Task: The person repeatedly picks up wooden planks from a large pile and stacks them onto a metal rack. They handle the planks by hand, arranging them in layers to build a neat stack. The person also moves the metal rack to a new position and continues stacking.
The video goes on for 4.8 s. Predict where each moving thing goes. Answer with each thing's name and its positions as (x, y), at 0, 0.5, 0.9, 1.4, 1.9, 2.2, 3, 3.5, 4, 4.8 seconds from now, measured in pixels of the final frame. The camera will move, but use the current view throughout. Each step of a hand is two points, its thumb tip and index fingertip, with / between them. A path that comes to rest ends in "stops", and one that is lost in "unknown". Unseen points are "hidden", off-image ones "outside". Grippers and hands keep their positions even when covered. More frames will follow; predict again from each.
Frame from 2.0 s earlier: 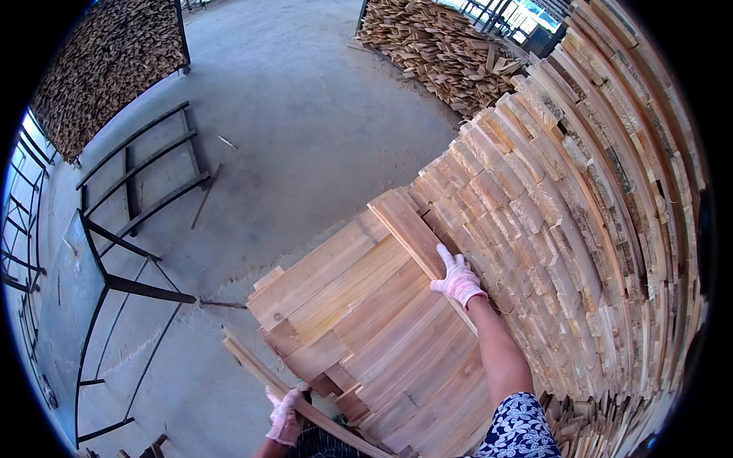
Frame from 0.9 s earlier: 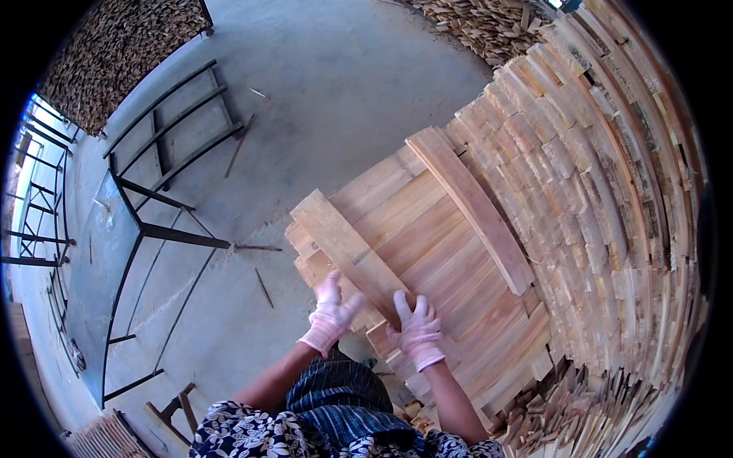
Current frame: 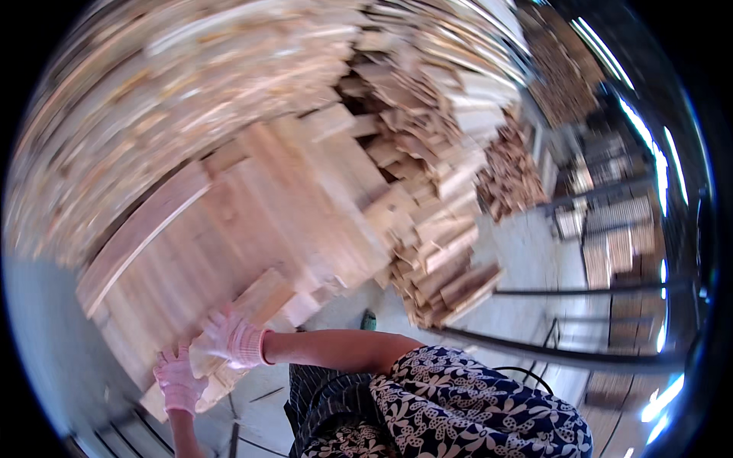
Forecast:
bundle of knotty wooden planks: hidden (465, 287) (465, 287) (467, 290) (465, 284) (460, 291) (462, 289) (462, 284) (464, 293) (462, 260)
left hand: (200, 374)/(184, 339) (407, 324)/(405, 298) (446, 330)/(441, 317) (450, 295)/(441, 285) (443, 284)/(438, 279) (448, 301)/(444, 288) (452, 304)/(438, 290) (454, 291)/(443, 289) (462, 296)/(448, 298) (477, 307)/(445, 276)
right hand: (232, 355)/(207, 340) (421, 297)/(421, 291) (453, 309)/(460, 318) (444, 308)/(461, 317) (450, 309)/(453, 313) (447, 317)/(440, 317) (454, 312)/(441, 306) (446, 301)/(449, 305) (449, 320)/(438, 325) (475, 280)/(465, 268)

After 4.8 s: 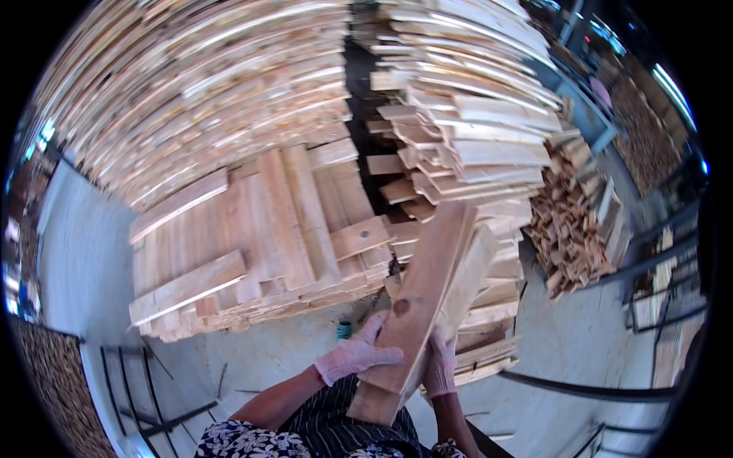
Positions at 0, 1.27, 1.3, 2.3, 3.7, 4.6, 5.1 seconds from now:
bundle of knotty wooden planks: (426, 303) (325, 203) (331, 202) (339, 202) (354, 199) hidden hidden
left hand: (402, 355)/(389, 311) (213, 298)/(188, 281) (210, 296)/(183, 281) (205, 268)/(182, 251) (310, 247)/(303, 223) (364, 368)/(368, 359) (346, 374)/(346, 367)
right hand: (436, 332)/(443, 320) (317, 221)/(343, 190) (322, 222)/(349, 191) (331, 221)/(338, 199) (345, 189)/(357, 180) (440, 359)/(452, 381) (446, 364)/(456, 384)

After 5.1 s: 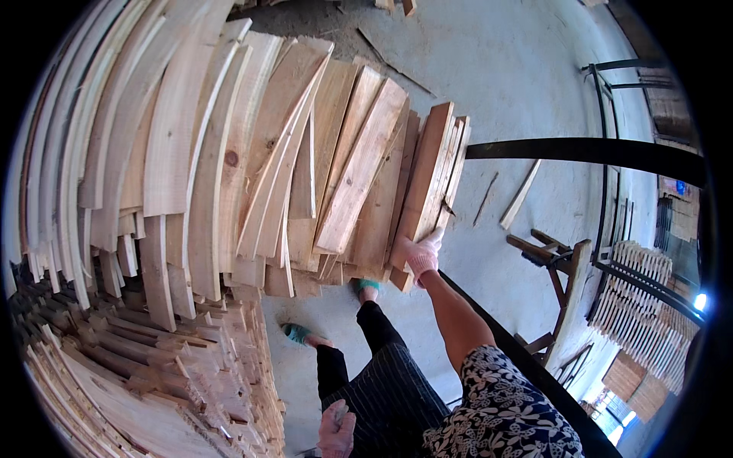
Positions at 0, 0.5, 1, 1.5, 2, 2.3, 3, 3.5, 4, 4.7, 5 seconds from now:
pair of light wooden planks: (424, 189) (384, 357) (301, 455) outside outside outside outside outside (165, 428) (134, 437) (114, 414)
dark strip of bark: (448, 207) (354, 322) (231, 441) outside outside outside hidden hidden hidden outside outside
left hand: (347, 416)/(339, 405) (323, 361)/(357, 354) (291, 456)/(277, 375) outside outside outside outside outside outside outside outside
right hand: (402, 237)/(440, 230) (378, 378)/(361, 360) outside/(333, 421) outside outside outside outside outside (190, 429)/(150, 412) (149, 431)/(123, 421) (118, 401)/(112, 408)

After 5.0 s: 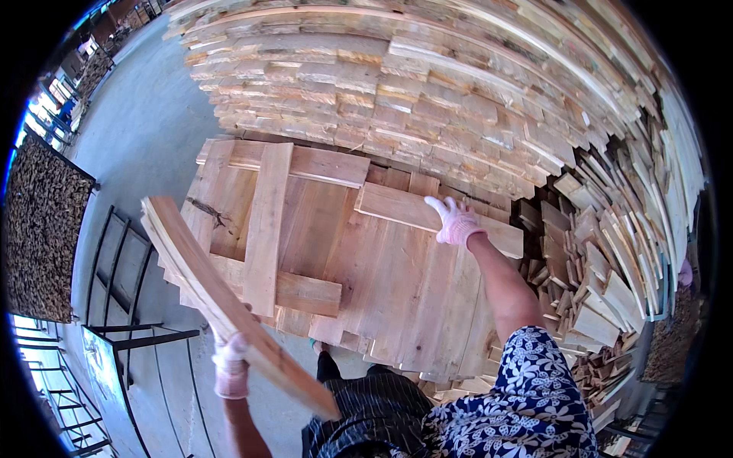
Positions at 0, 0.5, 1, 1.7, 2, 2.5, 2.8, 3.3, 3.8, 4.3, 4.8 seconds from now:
pair of pale wooden planks: (223, 315) (309, 391) (367, 372) (393, 379) (386, 378) (411, 349) (426, 311) (433, 329) (405, 341) (401, 335) (423, 343)
dark strip of bark: (211, 213) (211, 213) (211, 213) (211, 213) (211, 213) (211, 213) (211, 213) (211, 213) (211, 213) (215, 212) (95, 205)
left hand: (239, 335)/(232, 299) (300, 395)/(297, 381) (365, 364)/(367, 358) (377, 373)/(386, 368) (384, 374)/(388, 365) (421, 360)/(441, 357) (414, 363)/(399, 342) (299, 309)/(317, 269) (300, 299)/(314, 255) (216, 209)/(218, 195) (109, 223)/(89, 214)
right hand: (444, 234)/(430, 198) (433, 234)/(419, 198) (442, 239)/(426, 202) (434, 231)/(413, 201) (405, 273)/(387, 242) (427, 391)/(414, 326) (437, 341)/(426, 300) (433, 354)/(421, 320) (396, 354)/(376, 327) (379, 351)/(369, 319) (261, 232)/(281, 198)

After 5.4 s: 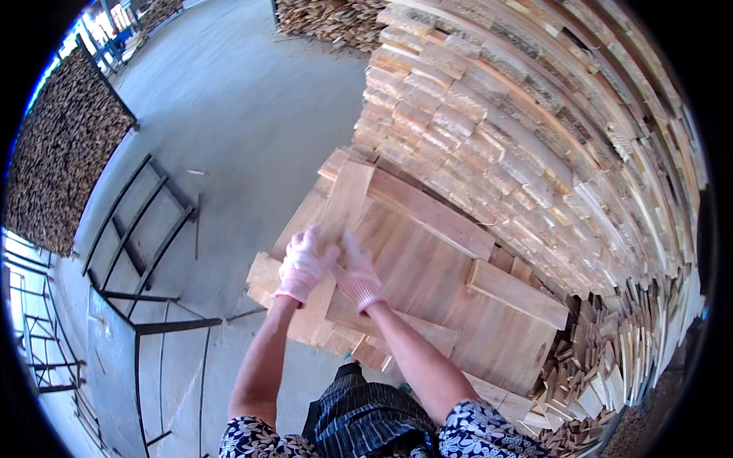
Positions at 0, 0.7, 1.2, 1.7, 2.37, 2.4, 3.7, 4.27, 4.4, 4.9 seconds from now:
single pinkish wooden plank: (326, 235) (306, 219) (317, 223) stops
single light wooden plank: (338, 235) (308, 220) hidden hidden hidden hidden hidden hidden hidden (316, 225)
left hand: (331, 256)/(313, 226) (310, 234)/(314, 198) (420, 440)/(433, 431) outside (419, 442)/(405, 437) (419, 443)/(406, 438) (404, 445)/(394, 431) outside outside outside
right hand: (330, 264)/(350, 233) (423, 394)/(434, 377) (427, 449)/(433, 441) outside outside outside outside outside outside outside

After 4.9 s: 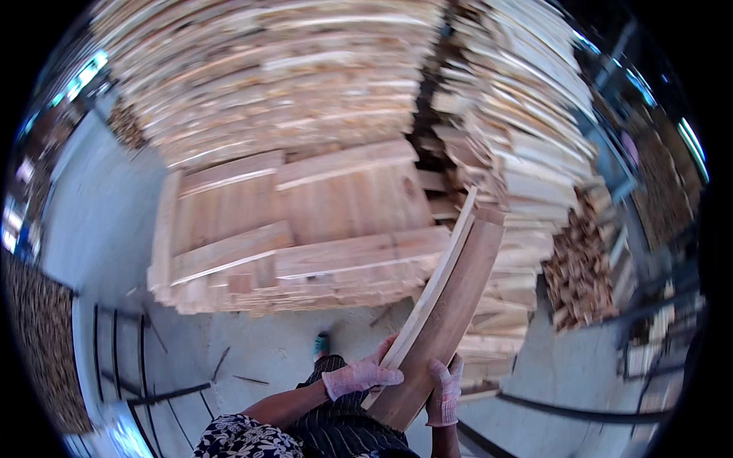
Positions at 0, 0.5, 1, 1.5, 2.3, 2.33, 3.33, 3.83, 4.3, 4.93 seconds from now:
single pinkish wooden plank: (164, 235) (164, 235) (164, 235) (165, 228) (163, 233) (163, 232) (178, 211) hidden hidden hidden
bundle of brown wooden planks: (441, 311) (220, 227) (211, 218) (242, 218) (204, 227) (205, 227) (207, 225) hidden hidden hidden
left hand: (401, 376)/(397, 335) (217, 284)/(202, 261) (215, 297)/(197, 275) (166, 251)/(156, 243) (168, 247)/(168, 249) (168, 246)/(168, 249) (240, 260)/(239, 248) (402, 392)/(401, 392) (406, 354)/(404, 357) (400, 386)/(393, 385)
right hand: (436, 364)/(444, 349) (248, 264)/(259, 259) (222, 237)/(237, 209) (252, 230)/(274, 198) (219, 225)/(238, 203) (219, 226)/(238, 204) (359, 319)/(367, 314) (434, 398)/(435, 400) (443, 402)/(442, 408) (455, 404)/(453, 408)

